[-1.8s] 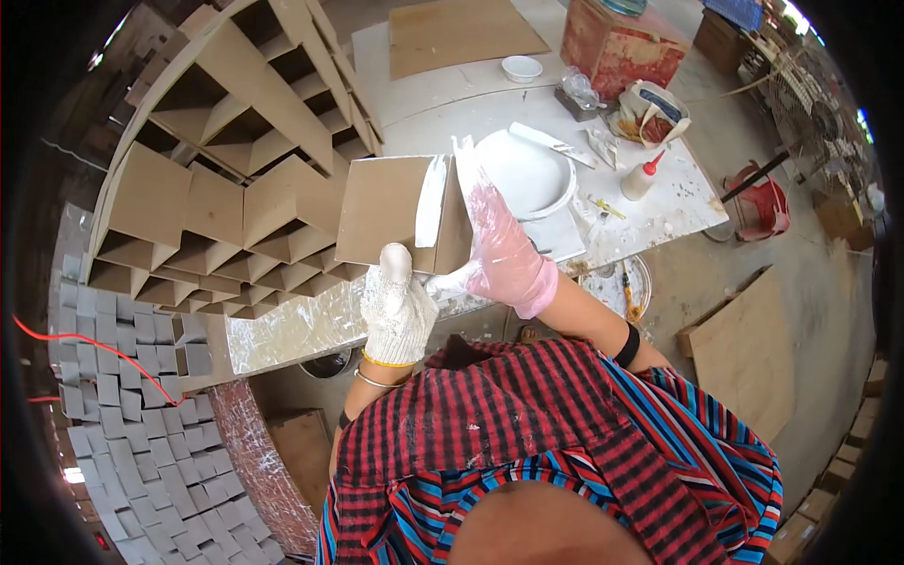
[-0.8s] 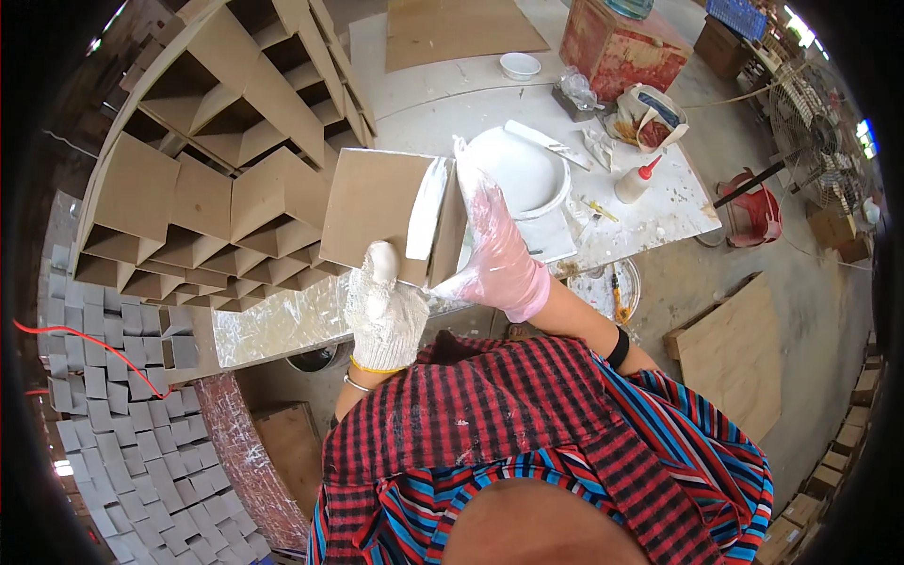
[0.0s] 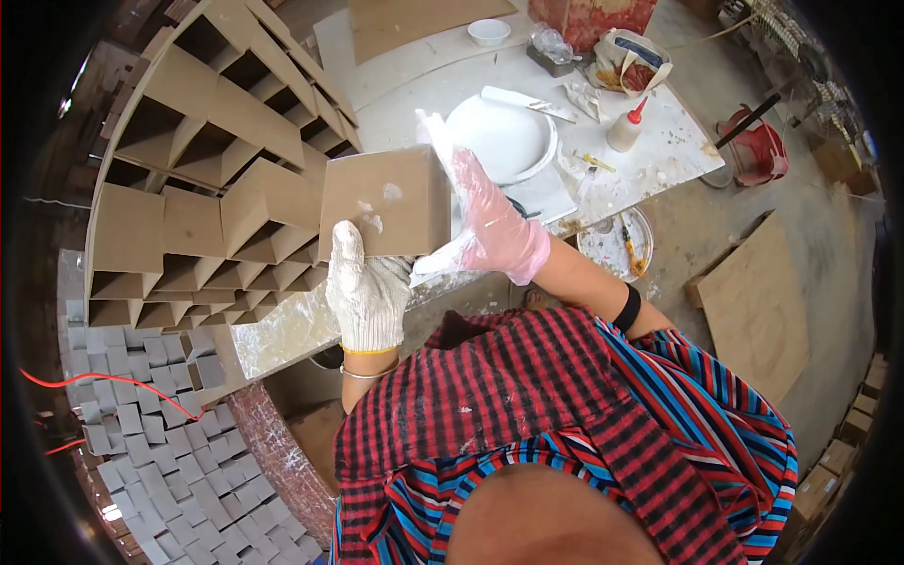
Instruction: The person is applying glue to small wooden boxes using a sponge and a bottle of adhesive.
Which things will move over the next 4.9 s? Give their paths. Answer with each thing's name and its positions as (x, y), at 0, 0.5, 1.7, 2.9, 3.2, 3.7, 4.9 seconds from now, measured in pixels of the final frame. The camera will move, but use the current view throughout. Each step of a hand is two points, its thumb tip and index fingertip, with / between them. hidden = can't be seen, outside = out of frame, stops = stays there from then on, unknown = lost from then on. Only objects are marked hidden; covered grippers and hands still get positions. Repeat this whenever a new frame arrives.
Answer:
small open wooden box: (386, 203) (389, 207) (389, 206) (396, 208) (402, 214) (421, 225) (403, 233)
glue-stained pink rubber glove: (489, 223) (489, 226) (484, 221) (503, 218) (502, 223) (502, 224) (528, 216)
left hand: (340, 227)/(361, 194) (343, 225)/(359, 201) (344, 226)/(353, 203) (341, 225)/(358, 191) (352, 219)/(370, 194) (389, 230)/(391, 215) (409, 259)/(409, 242)
right hand: (423, 267)/(439, 127) (422, 270)/(427, 141) (421, 270)/(425, 134) (431, 240)/(447, 141) (437, 226)/(444, 162) (443, 217)/(448, 179) (485, 202)/(489, 219)

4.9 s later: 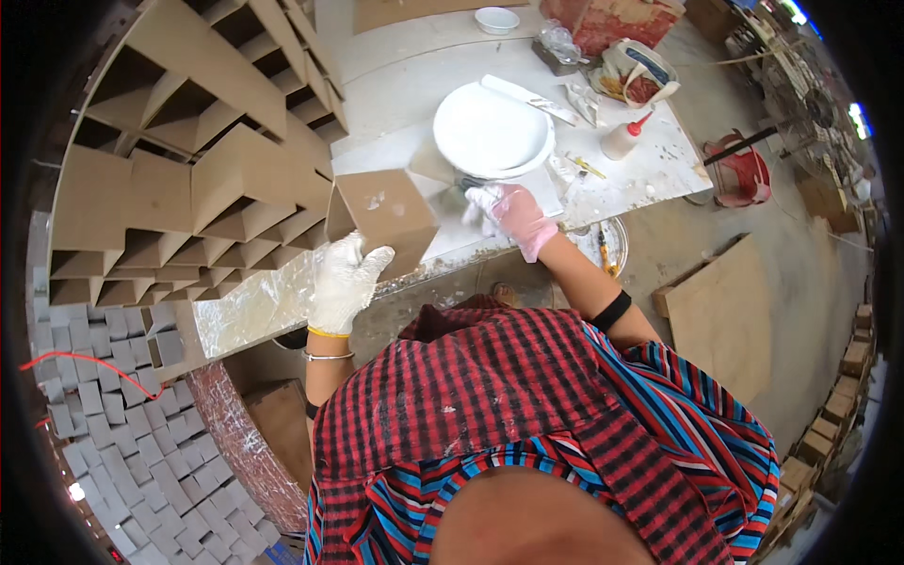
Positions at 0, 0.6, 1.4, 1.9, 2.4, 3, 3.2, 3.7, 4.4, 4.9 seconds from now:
glue-stained pink rubber glove: (514, 216) (542, 226) (516, 281) (488, 315) (466, 339) (565, 250) (638, 200) (626, 169) stops
small metal blade: hidden hidden hidden hidden hidden hidden hidden hidden (589, 188) (471, 238)
left hand: (388, 250)/(389, 232) (416, 240)/(402, 206) (430, 258)/(438, 254) (432, 274)/(440, 267) (387, 281)/(397, 276) (449, 260)/(445, 230) (403, 255)/(382, 223) (405, 261)/(393, 234) (430, 248)/(425, 233) (430, 246)/(428, 232)
right hand: (471, 197)/(473, 214) (529, 193)/(499, 201) (507, 251)/(466, 250) (471, 280)/(440, 286) (540, 349)/(516, 334) (589, 237)/(587, 244) (647, 182)/(657, 188) (573, 194)/(585, 185) (584, 193)/(597, 181) (471, 241)/(472, 241)

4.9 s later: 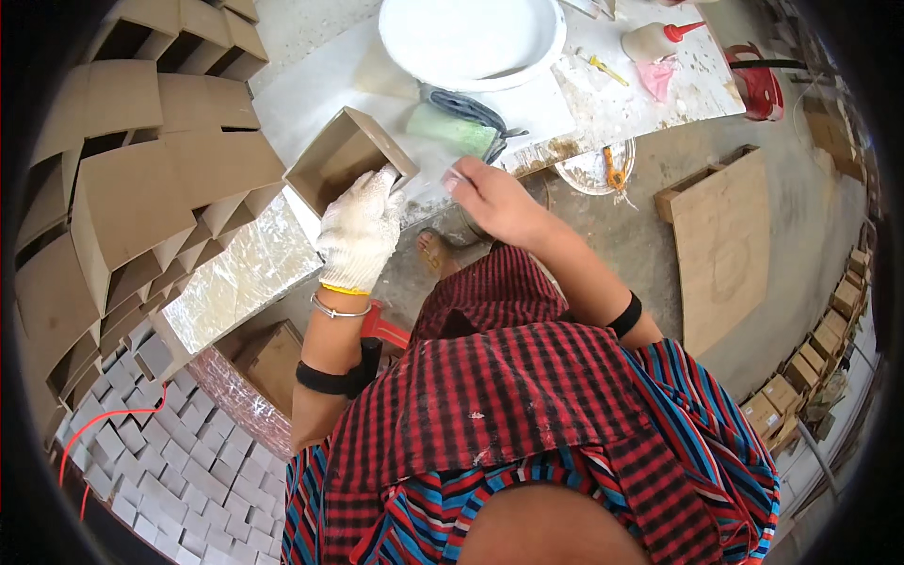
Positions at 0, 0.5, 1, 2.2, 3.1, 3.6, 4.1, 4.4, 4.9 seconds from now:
small open wooden box: (349, 162) (348, 162) (354, 161) (350, 156) (349, 149) (350, 179) (356, 187) stops
small metal blade: (455, 175) (419, 177) (414, 176) (408, 172) hidden hidden (407, 169) stops
left hand: (399, 196)/(393, 176) (399, 197)/(397, 172) (402, 195)/(399, 171) (399, 189)/(392, 162) (409, 170)/(396, 168) (411, 165)/(386, 172) (385, 149)/(382, 174) stops
right hand: (455, 181)/(456, 178) (440, 189)/(448, 180) (449, 188)/(450, 182) (456, 186)/(456, 182) (452, 182)/(452, 180) (438, 175)/(437, 166) (451, 184)/(446, 180) (454, 185)/(448, 179) (444, 176)/(429, 163)

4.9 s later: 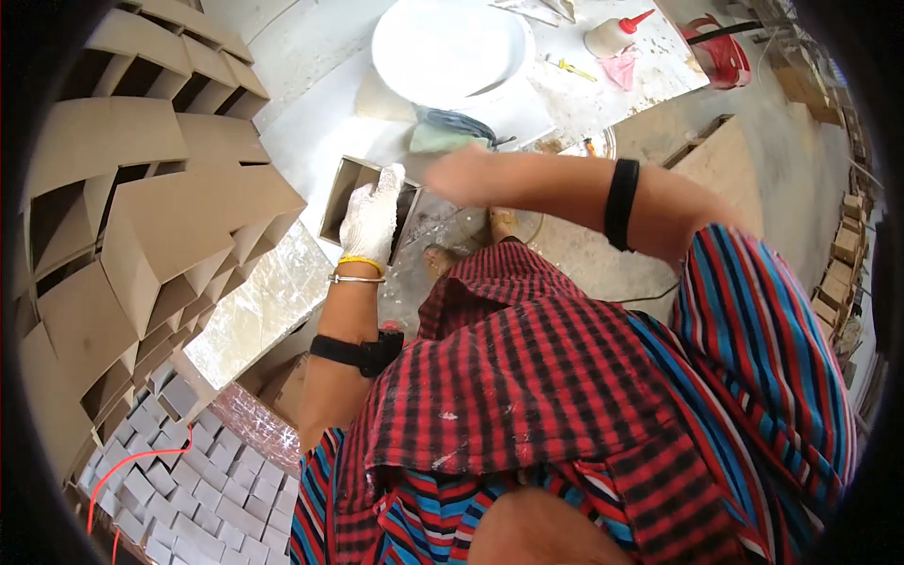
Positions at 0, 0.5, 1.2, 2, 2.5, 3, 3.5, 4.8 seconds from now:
small open wooden box: (367, 206) (368, 206) (380, 205) (370, 210) (356, 244) (332, 244) (324, 247) (324, 247)
square wooden panel: hidden hidden (402, 142) (402, 142) (402, 142) (402, 142) (402, 138) (437, 247)
left hand: (394, 167)/(388, 192) (395, 168)/(390, 194) (405, 169)/(414, 180) (338, 233)/(319, 216) (338, 272)/(327, 266) (358, 270)/(340, 267) (358, 297)/(321, 284) (437, 276)/(427, 247)
right hand: (445, 188)/(429, 178) (438, 190)/(442, 185) (484, 200)/(486, 200) (481, 161)/(480, 142) (425, 189)/(426, 186) (376, 216)/(369, 184) (439, 132)/(446, 129) (609, 55)/(588, 20)

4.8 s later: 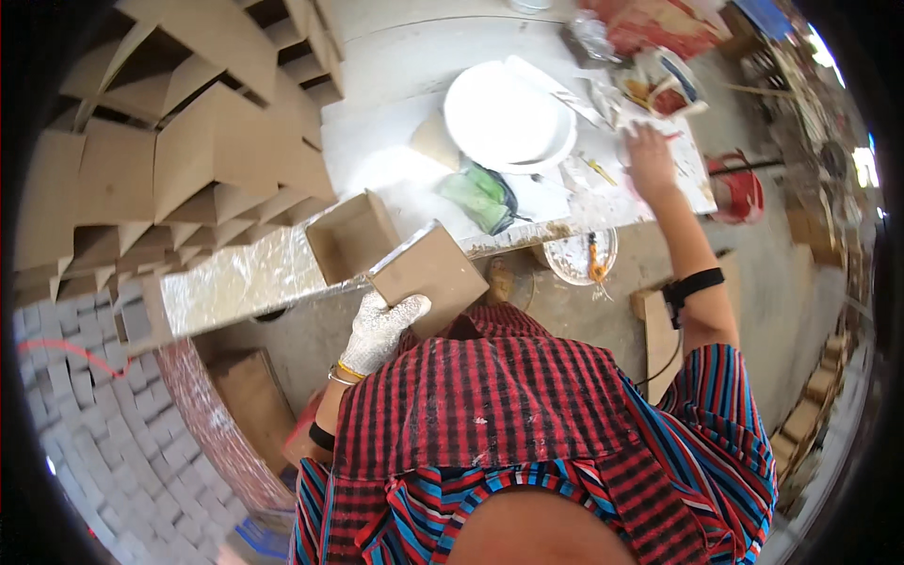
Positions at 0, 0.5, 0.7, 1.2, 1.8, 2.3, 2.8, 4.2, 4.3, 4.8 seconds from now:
small open wooden box: (352, 237) (352, 237) (352, 237) (352, 237) (352, 237) (352, 237) (352, 237) (352, 237) (334, 241) (336, 247)
square wooden panel: (429, 277) (432, 279) (426, 281) (368, 316) (335, 316) (339, 289) (419, 238) (392, 264) stops
glue bottle with red nozzle: (647, 140) (651, 160) (674, 149) (592, 163) (477, 200) (456, 182) (496, 146) (361, 140) stops
left hand: (420, 300)/(420, 274) (432, 302)/(428, 282) (431, 303)/(428, 284) (373, 329)/(374, 311) (343, 330)/(346, 307) (359, 302)/(361, 279) (423, 253)/(428, 242) (350, 292)/(371, 285) (353, 275)/(375, 270) (350, 279)/(365, 273)
right hand: (633, 168)/(625, 132) (662, 172)/(663, 153) (677, 175)/(676, 155) (612, 191)/(576, 135) (488, 228)/(464, 162) (472, 213)/(434, 142) (500, 133)/(487, 127) (342, 203)/(345, 168) (356, 230)/(373, 209) (365, 236)/(384, 228)

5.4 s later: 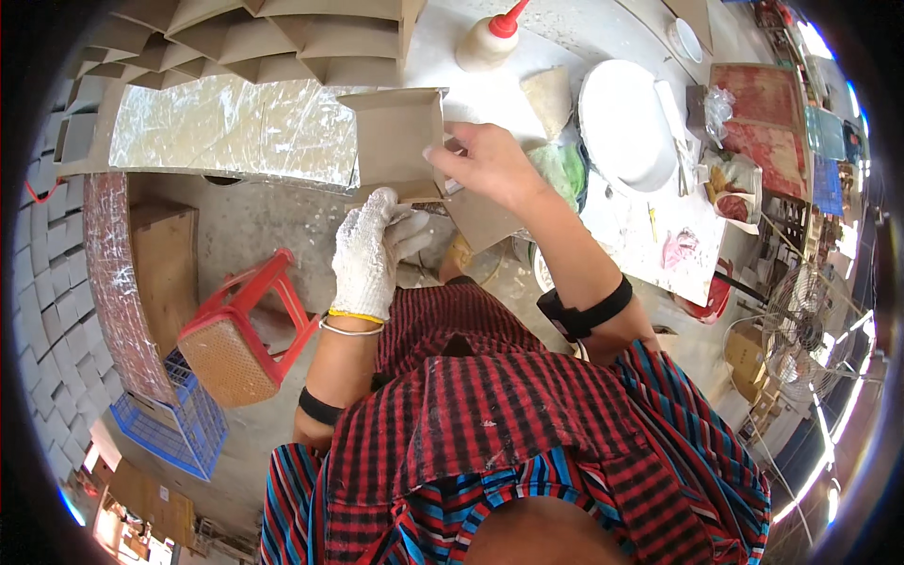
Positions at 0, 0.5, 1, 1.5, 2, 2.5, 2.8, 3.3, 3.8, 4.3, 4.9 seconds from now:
small open wooden box: (398, 144) (411, 165) (440, 152) (425, 142) (389, 141) (375, 143) (389, 137) (358, 132) (337, 145) (337, 145) (345, 141)
left hand: (385, 197)/(401, 202) (405, 139)/(438, 107) (410, 127)/(432, 99) (403, 109)/(429, 96) (378, 104)/(391, 80) (365, 105)/(378, 78) (372, 107)/(405, 67) (407, 165)/(393, 118) (397, 172)/(387, 135) stops
right hand: (432, 152)/(442, 149) (435, 210)/(447, 157) (429, 180)/(453, 122) (440, 146)/(438, 144) (425, 125)/(431, 133) (417, 122)/(423, 128) (415, 124)/(419, 126) (412, 120)/(421, 106) (385, 100)/(381, 96) (388, 98)/(379, 94) (395, 98)/(392, 97)

